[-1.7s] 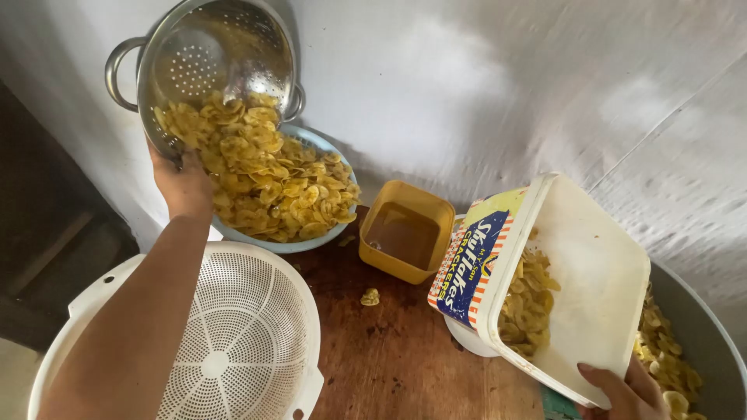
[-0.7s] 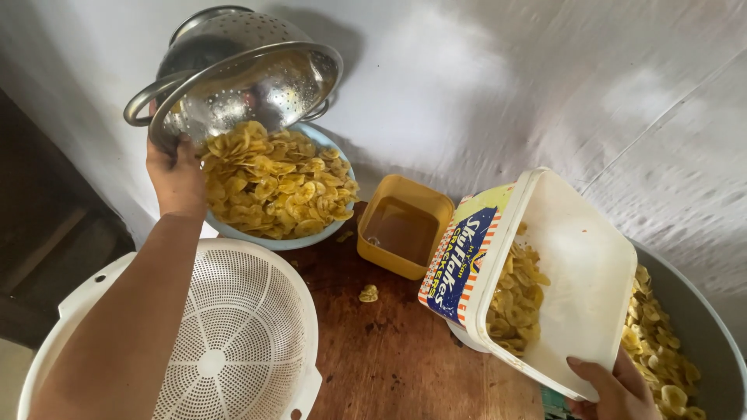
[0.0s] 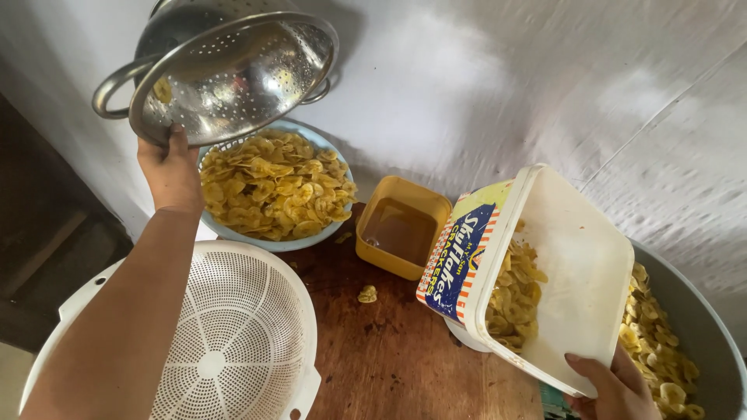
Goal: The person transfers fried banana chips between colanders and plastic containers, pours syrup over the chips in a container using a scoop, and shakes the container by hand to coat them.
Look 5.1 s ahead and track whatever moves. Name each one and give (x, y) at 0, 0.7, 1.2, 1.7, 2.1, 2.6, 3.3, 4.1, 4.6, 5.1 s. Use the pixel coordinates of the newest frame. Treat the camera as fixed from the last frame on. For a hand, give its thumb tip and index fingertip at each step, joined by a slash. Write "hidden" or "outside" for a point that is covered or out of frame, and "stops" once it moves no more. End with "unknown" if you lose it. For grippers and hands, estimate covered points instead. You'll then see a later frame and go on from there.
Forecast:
steel colander: (231, 70) (409, 189) (419, 200) (416, 202) (415, 206) (412, 205) (421, 204) stops
white SkyFlakes cracker tub: (529, 276) (643, 164) (517, 152) (470, 133) (473, 148) (478, 151) (487, 158) (436, 325) (521, 413) (530, 414)
light blue plastic colander: (275, 187) (275, 187) (275, 187) (275, 187) (275, 187) (275, 187) (267, 185) (260, 185) (268, 187) (268, 187)
left hand: (179, 127)/(165, 109) (367, 202)/(370, 194) (386, 222)/(384, 210) (386, 218)/(384, 213) (385, 215)/(382, 209) (371, 222)/(369, 216) (205, 191)/(202, 195) (201, 193)/(202, 209) (364, 320)/(372, 296) (378, 308)/(385, 305)
right hand: (570, 357)/(578, 336) (672, 255)/(690, 215) (544, 205)/(573, 157) (504, 200)/(497, 160) (509, 217)/(503, 173) (513, 215)/(506, 173) (532, 223)/(538, 175) (535, 357)/(534, 318) (532, 408)/(531, 360) outside/(522, 369)

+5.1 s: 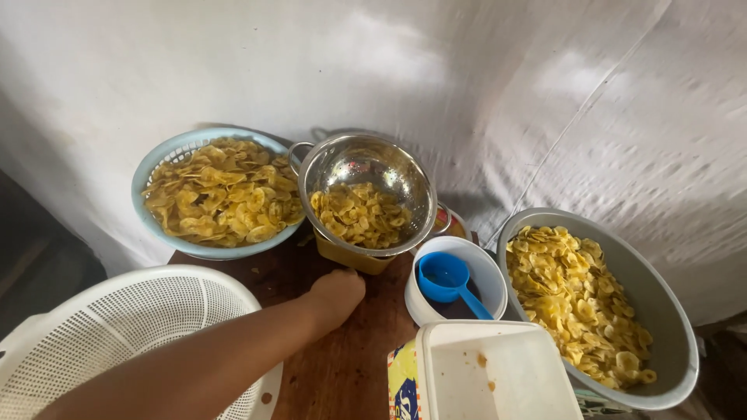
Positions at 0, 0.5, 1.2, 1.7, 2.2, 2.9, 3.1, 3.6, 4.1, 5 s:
white SkyFlakes cracker tub: (486, 379) (470, 377) (405, 367) (370, 345) (373, 345) (351, 348) stops
light blue plastic colander: (219, 192) (219, 192) (231, 195) (226, 194) (217, 191) (113, 179) (116, 218) (174, 242) (183, 215) (168, 232)
large white plastic colander: (131, 350) (131, 350) (131, 350) (131, 350) (131, 350) (131, 350) (131, 350) (131, 350) (118, 374) (139, 349)
left hand: (342, 299)/(349, 296) (344, 202)/(367, 183) (155, 199)/(132, 181) (167, 219)/(165, 220) (155, 214)/(156, 216) (13, 227)/(23, 215) outside/(12, 238) (56, 254)/(72, 244) (51, 351)/(67, 308) (62, 322)/(83, 277)
right hand: (480, 387)/(477, 339) (473, 382)/(469, 331) (469, 399)/(460, 346) (445, 381)/(447, 335) (441, 331)/(443, 310) (297, 186)/(303, 186) (273, 176)/(273, 195) (272, 231)/(269, 231) (264, 233)/(264, 225) (258, 265)/(270, 225)

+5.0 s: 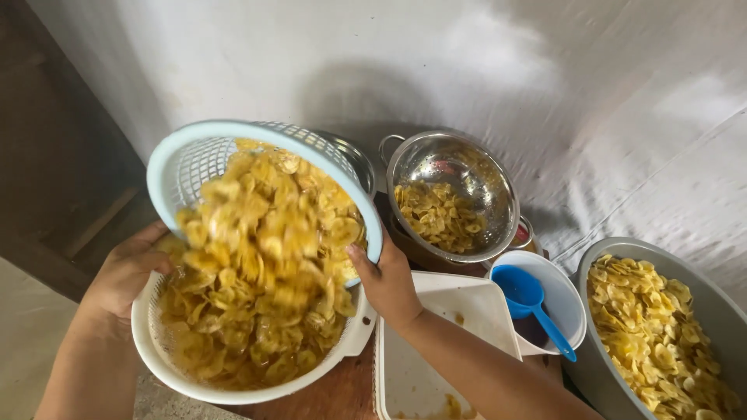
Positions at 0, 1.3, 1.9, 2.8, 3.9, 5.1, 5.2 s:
white SkyFlakes cracker tub: (444, 350) (444, 350) (444, 350) (444, 350) (444, 350) (422, 345) (418, 348)
light blue plastic colander: (266, 198) (217, 241) (253, 220) (258, 156) (310, 165) stops
large white plastic colander: (251, 309) (246, 344) (254, 324) (273, 288) stops
left hand: (169, 265)/(186, 226) (153, 265)/(158, 240) (195, 262)/(189, 242) (330, 262)/(338, 246) (263, 161)/(255, 152) (347, 376)/(347, 307) (349, 373)/(352, 309)
right hand: (350, 247)/(364, 210) (382, 237)/(362, 198) (390, 238)/(395, 195) (381, 216)/(374, 213) (487, 203)/(480, 188) (554, 337)/(559, 318) (573, 325)/(574, 311)

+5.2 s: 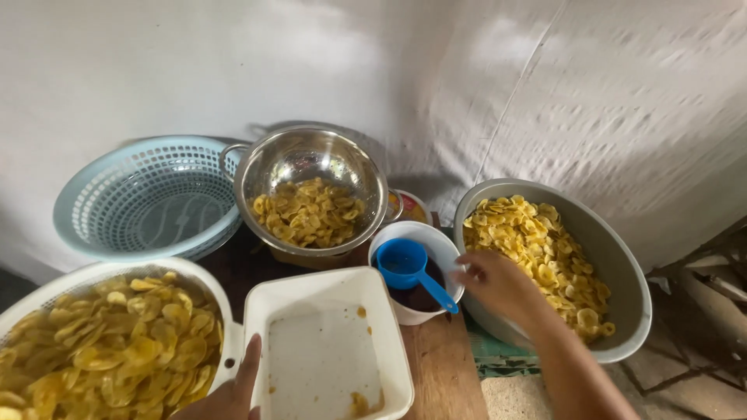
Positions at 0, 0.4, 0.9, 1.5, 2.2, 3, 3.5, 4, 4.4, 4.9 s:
handful of banana chips: hidden hidden hidden hidden (577, 250) (456, 208) (334, 348) hidden hidden hidden
left hand: (261, 401)/(250, 334) (491, 297)/(484, 275) (535, 291)/(498, 258) (527, 292)/(506, 251) (572, 276)/(561, 236) (467, 240)/(441, 192) (322, 343)/(322, 307) (456, 244)/(458, 230) (512, 252)/(506, 229) (520, 251)/(499, 224)
right hand: (455, 277)/(458, 262) (512, 262)/(522, 254) (564, 293)/(565, 295) (528, 314)/(549, 278) (565, 287)/(574, 255) (431, 290)/(431, 211) (357, 351)/(341, 320) (525, 217)/(531, 205) (515, 256)/(523, 233) (505, 280)/(533, 238)

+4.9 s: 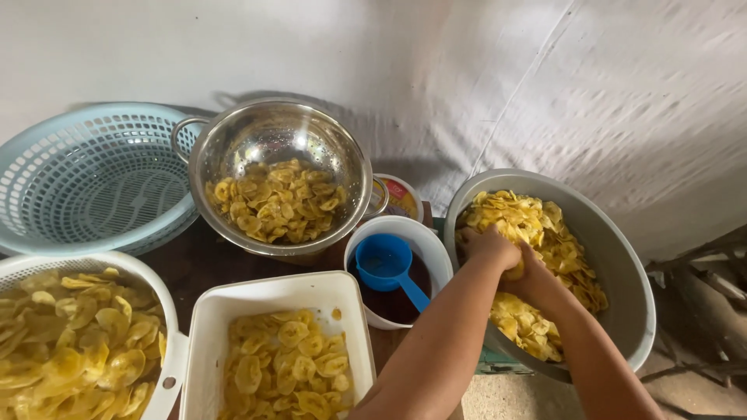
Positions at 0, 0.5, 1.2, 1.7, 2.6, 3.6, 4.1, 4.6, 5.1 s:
white SkyFlakes cracker tub: (280, 354) (280, 354) (280, 354) (280, 354) (280, 354) (291, 381) (295, 376) (296, 378) (301, 374)
blue plastic scoop: (386, 264) (386, 264) (386, 264) (386, 264) (386, 264) (386, 264) (386, 264) (389, 268) (401, 268)
handful of banana chips: (514, 251) (531, 254) (534, 221) (294, 353) hidden hidden hidden hidden hidden
small clump of banana chips: hidden hidden hidden hidden (320, 367) (525, 259) hidden hidden hidden
left hand: (510, 255)/(489, 222) (528, 269)/(518, 233) (531, 239)/(512, 184) (279, 364)/(281, 315) outside/(262, 409) outside outside outside outside
right hand: (492, 286)/(525, 239) (517, 284)/(535, 238) (509, 264)/(524, 199) (303, 369)/(294, 318) (331, 386)/(306, 327) (529, 280)/(535, 249) (507, 267)/(514, 252) (403, 303)/(411, 271) (419, 292)/(412, 275)

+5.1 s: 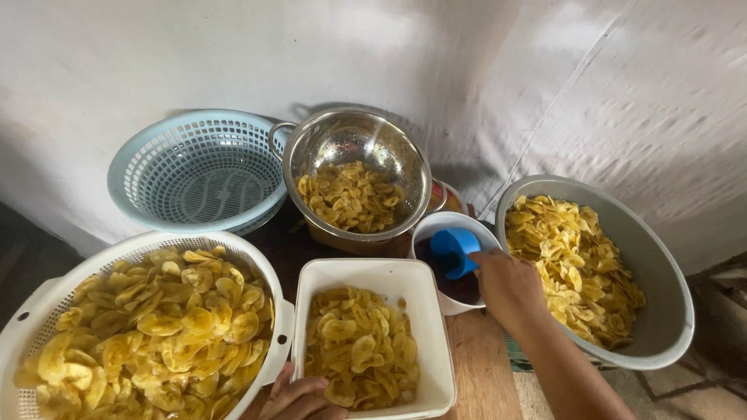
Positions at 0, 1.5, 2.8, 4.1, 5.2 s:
blue plastic scoop: (456, 253) (402, 299) (381, 302) (467, 252) (452, 258)
left hand: (333, 412)/(333, 408) (345, 415)/(336, 410) (347, 413)/(338, 413) (333, 412)/(328, 405) (312, 407)/(293, 343)
right hand: (478, 271)/(470, 257) (447, 344)/(436, 297) (434, 375)/(422, 332) (510, 288)/(509, 262) (482, 284)/(483, 265)

